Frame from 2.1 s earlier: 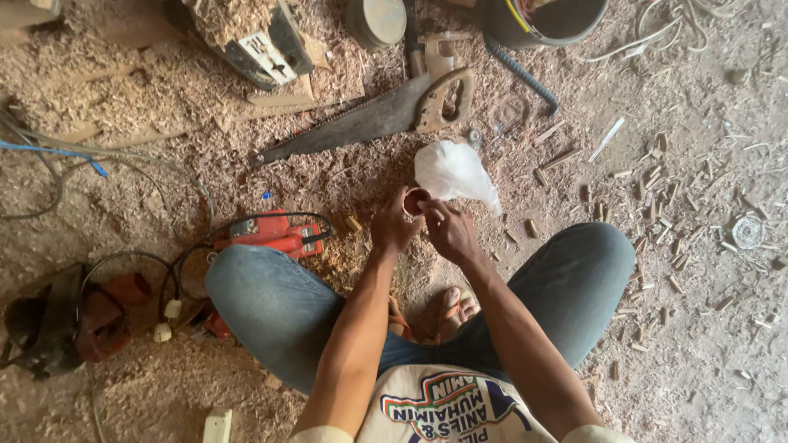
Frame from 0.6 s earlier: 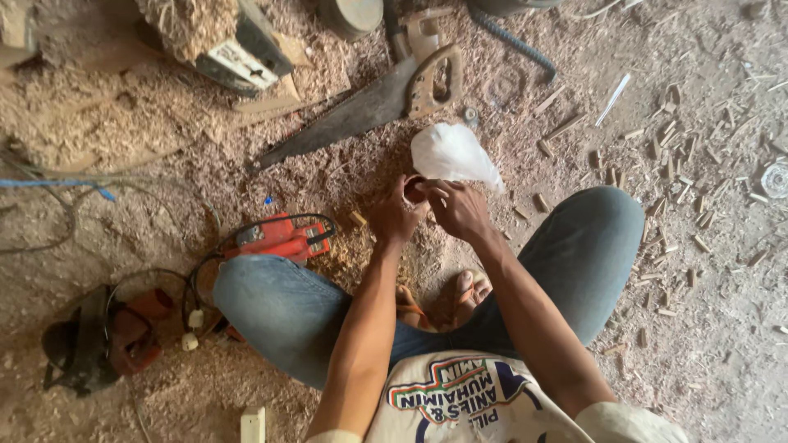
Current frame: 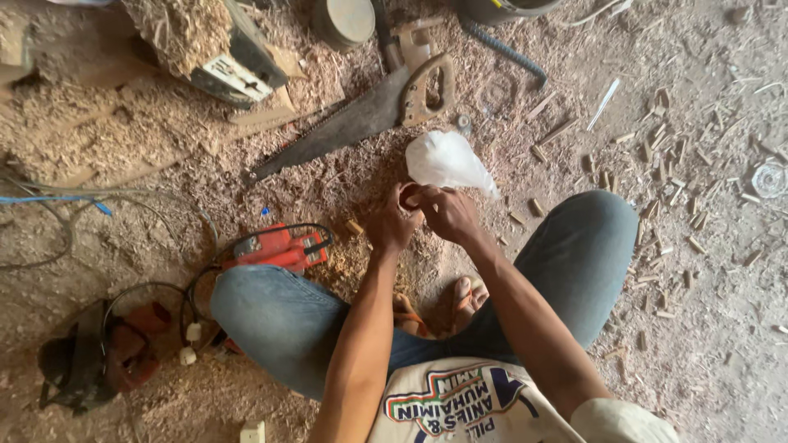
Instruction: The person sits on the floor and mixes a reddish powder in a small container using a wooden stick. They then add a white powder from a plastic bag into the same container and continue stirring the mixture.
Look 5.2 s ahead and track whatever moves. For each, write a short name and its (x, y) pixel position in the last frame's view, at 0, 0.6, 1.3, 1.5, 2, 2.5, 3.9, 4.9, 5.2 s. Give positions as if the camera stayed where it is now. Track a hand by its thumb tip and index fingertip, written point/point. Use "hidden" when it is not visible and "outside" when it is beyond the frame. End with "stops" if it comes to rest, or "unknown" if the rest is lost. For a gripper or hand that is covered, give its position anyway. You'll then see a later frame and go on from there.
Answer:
right hand: (425, 191)/(418, 196) (430, 186)/(424, 193) (428, 187)/(424, 195) (427, 190)/(424, 192) (428, 189)/(424, 195) (424, 196)/(421, 198) (417, 206)/(411, 200) (425, 194)/(418, 195) (420, 198)/(420, 197)

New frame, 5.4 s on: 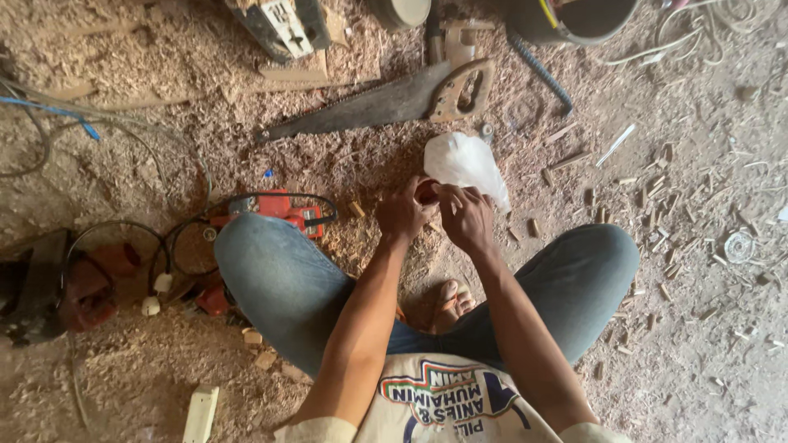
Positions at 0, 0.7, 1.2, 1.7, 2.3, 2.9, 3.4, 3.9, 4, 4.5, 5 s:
small round mixing cup: (427, 193) (428, 192) (430, 198) (434, 202) (421, 218) (426, 221) (431, 221) (436, 226) (437, 227) (437, 226) (443, 220)
wooden stirring stick: (447, 202) (444, 204) (446, 205) (480, 201) (472, 212) (468, 215) (468, 217) (466, 233) (472, 223) (470, 236) (484, 226)
left hand: (434, 208)/(414, 180) (432, 209)/(415, 180) (433, 203)/(425, 183) (449, 222)/(440, 182) (434, 248)/(435, 201) (441, 246)/(442, 200) (445, 243)/(446, 196) (445, 248)/(449, 202) (444, 249)/(450, 203) (450, 241)/(449, 197) (455, 234)/(447, 195)
right hand: (439, 198)/(433, 197) (441, 195)/(435, 194) (443, 202)/(433, 205) (468, 207)/(455, 203) (460, 217)/(447, 211) (451, 222)/(442, 216) (456, 226)/(452, 221) (459, 233)/(446, 228) (461, 229)/(450, 226) (468, 220)/(460, 217) (478, 221)/(469, 220)

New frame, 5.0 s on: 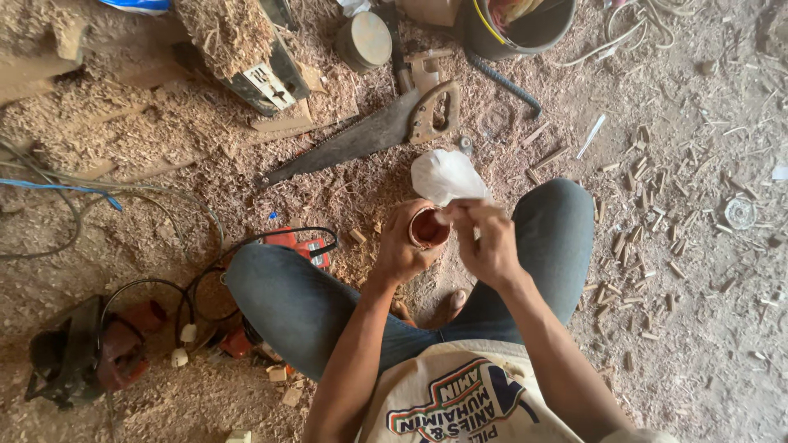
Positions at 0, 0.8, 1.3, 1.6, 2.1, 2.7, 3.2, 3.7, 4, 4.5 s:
small round mixing cup: (430, 229) (420, 228) (418, 233) (428, 246) (434, 238) (437, 235) (439, 231) (435, 240) (404, 213) (388, 198)
wooden stirring stick: (463, 225) (442, 237) (450, 230) (456, 238) (451, 232) (470, 225) (461, 231) (468, 229) (416, 177) (385, 163)
left hand: (444, 241)/(428, 204) (437, 242)/(424, 204) (436, 249)/(427, 212) (439, 268)/(438, 221) (445, 261)/(439, 217) (448, 243)/(438, 210) (450, 240)/(438, 207) (447, 245)/(437, 221) (428, 221)/(405, 198) (407, 203)/(382, 188)
right hand: (457, 222)/(448, 222) (445, 227)/(430, 226) (440, 230)/(428, 235) (446, 237)/(432, 246) (447, 229)/(438, 228) (460, 229)/(452, 224) (466, 226)/(460, 225) (458, 232)/(448, 230) (477, 214)/(493, 187) (483, 192)/(490, 190)

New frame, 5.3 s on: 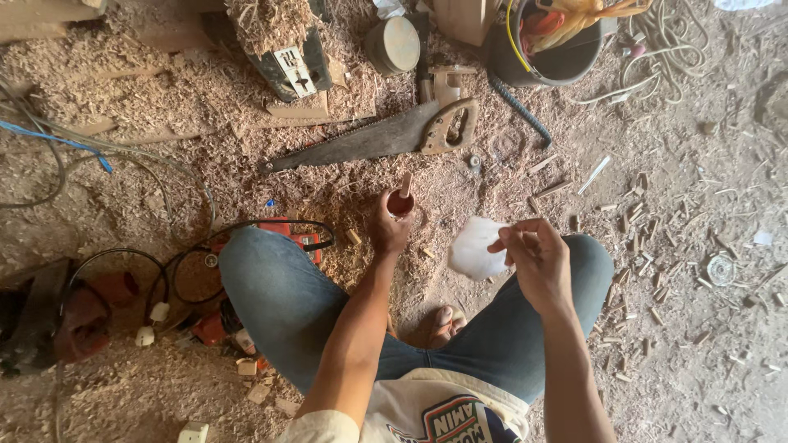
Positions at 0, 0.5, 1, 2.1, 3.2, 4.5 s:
plastic bag of white powder: (480, 249) (445, 289) (433, 282) (432, 264) (441, 259) (454, 255)
left hand: (409, 207)/(390, 189) (447, 225)/(471, 228) (429, 254)/(474, 257) (429, 242)/(462, 240) (434, 226)/(464, 229) (463, 240)/(482, 239)
right hand: (505, 233)/(507, 233) (515, 271)/(513, 268) (452, 177)/(453, 160) (394, 193)/(392, 187) (407, 191)/(406, 189) (416, 194)/(411, 184)

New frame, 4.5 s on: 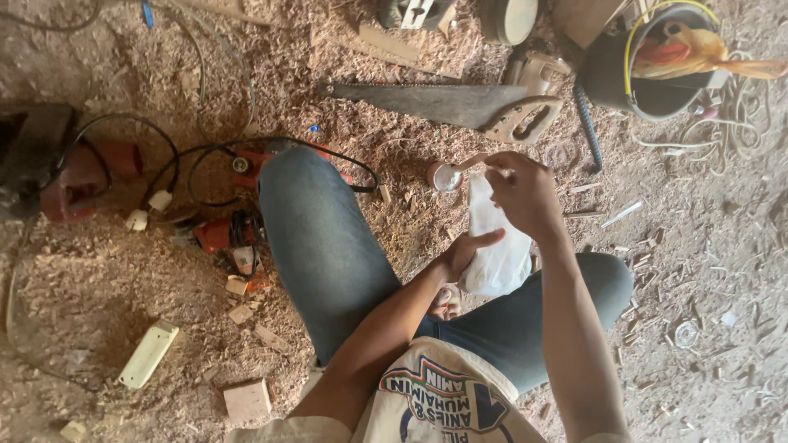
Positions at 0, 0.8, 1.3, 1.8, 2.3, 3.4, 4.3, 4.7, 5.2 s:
wooden stirring stick: (469, 162) (469, 162) (464, 169) (480, 188) (475, 185) (470, 188) (475, 184) (479, 180) (472, 181)
plastic bag of white powder: (496, 246) (522, 179) (530, 171) stops
left hand: (500, 233)/(511, 238) (495, 239)/(485, 239) (441, 191)/(434, 162) (436, 198)/(441, 174) (436, 196)/(442, 166) (432, 203)/(443, 168) (437, 209)/(443, 164) (436, 207)/(442, 163) (428, 200)/(436, 164)
right hand: (491, 172)/(489, 159) (574, 182)/(584, 172) (476, 159)/(473, 165) (490, 184)/(490, 175) (487, 185)/(484, 178) (477, 190)/(472, 184) (485, 184)/(478, 180) stops

